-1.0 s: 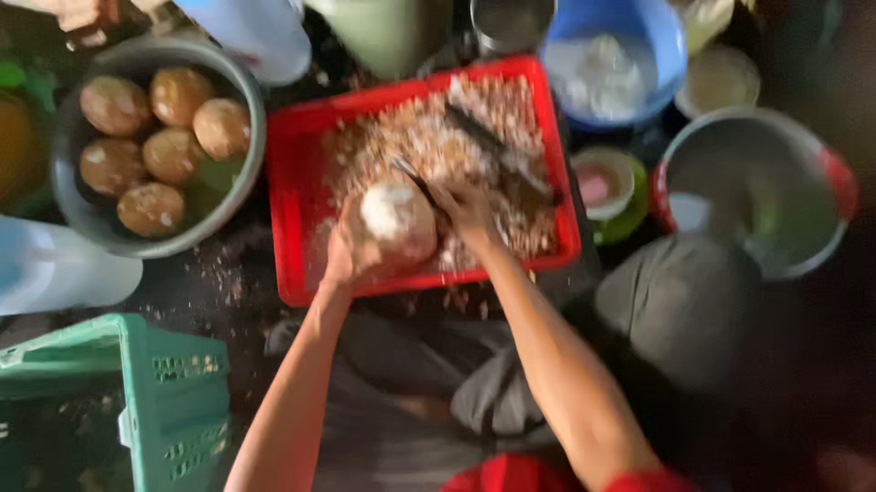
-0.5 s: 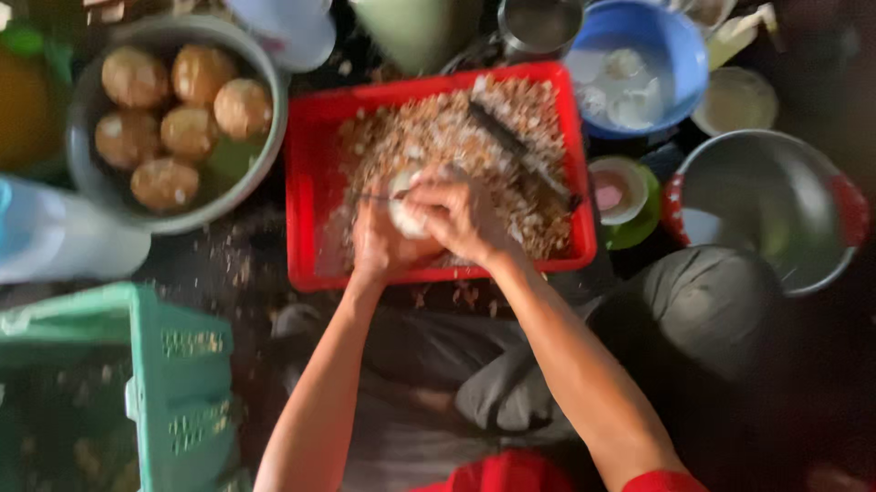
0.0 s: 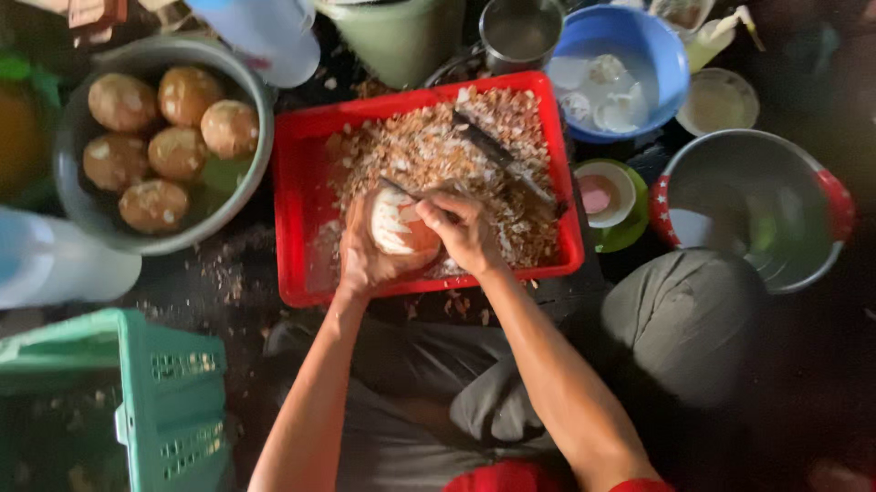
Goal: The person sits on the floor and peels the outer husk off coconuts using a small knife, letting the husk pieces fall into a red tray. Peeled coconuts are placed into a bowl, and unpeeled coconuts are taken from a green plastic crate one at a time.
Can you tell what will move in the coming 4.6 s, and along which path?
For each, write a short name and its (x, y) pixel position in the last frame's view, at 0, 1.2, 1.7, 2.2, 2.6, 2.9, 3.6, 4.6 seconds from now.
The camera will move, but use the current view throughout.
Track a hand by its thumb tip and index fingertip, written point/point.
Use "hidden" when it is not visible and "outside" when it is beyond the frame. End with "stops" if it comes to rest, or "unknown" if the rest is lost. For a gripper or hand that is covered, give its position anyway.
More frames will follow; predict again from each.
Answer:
partly peeled coconut: (402, 225) (406, 218) (409, 222) (419, 224) (417, 224) (418, 218) (418, 218) (415, 228)
small dark peeling knife: (408, 194) (420, 177) (423, 180) (450, 197) (395, 232) (426, 186) (376, 227) (432, 204)
left hand: (429, 250)/(386, 192) (432, 231)/(387, 194) (432, 247)/(383, 193) (439, 266)/(391, 177) (429, 224)/(394, 187) (445, 235)/(402, 193) (445, 232)/(390, 180) (444, 263)/(392, 179)
right hand: (426, 203)/(424, 202) (426, 198)/(421, 194) (423, 192)/(430, 190) (445, 203)/(446, 204) (434, 221)/(431, 212) (436, 197)/(432, 192) (416, 201)/(414, 204) (450, 213)/(443, 207)

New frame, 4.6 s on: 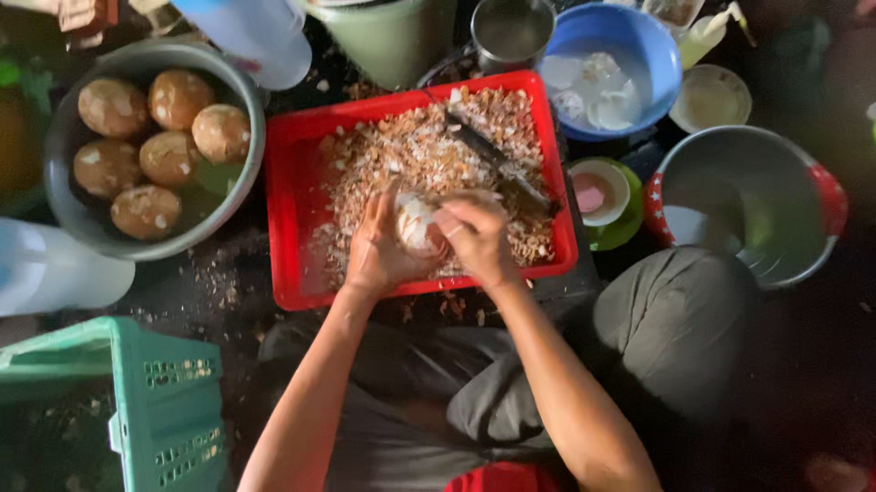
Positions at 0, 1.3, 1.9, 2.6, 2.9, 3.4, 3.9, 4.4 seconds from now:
partly peeled coconut: (418, 228) (407, 231) (400, 240) (402, 226) (411, 206) (412, 177) (415, 167) (404, 153)
small dark peeling knife: (433, 205) (405, 200) (427, 221) (367, 193) (452, 205) (450, 156) (384, 134) (372, 120)
left hand: (446, 260)/(395, 182) (430, 249)/(373, 204) (431, 257)/(355, 206) (435, 233)/(371, 180) (443, 232)/(378, 183) (448, 212)/(382, 165) (445, 181)/(392, 114) (435, 163)/(376, 102)
right hand: (450, 213)/(444, 208) (400, 208)/(398, 203) (433, 219)/(430, 226) (407, 190)/(406, 183) (440, 199)/(437, 193) (449, 191)/(445, 205) (419, 151)/(420, 139) (411, 120)/(409, 120)

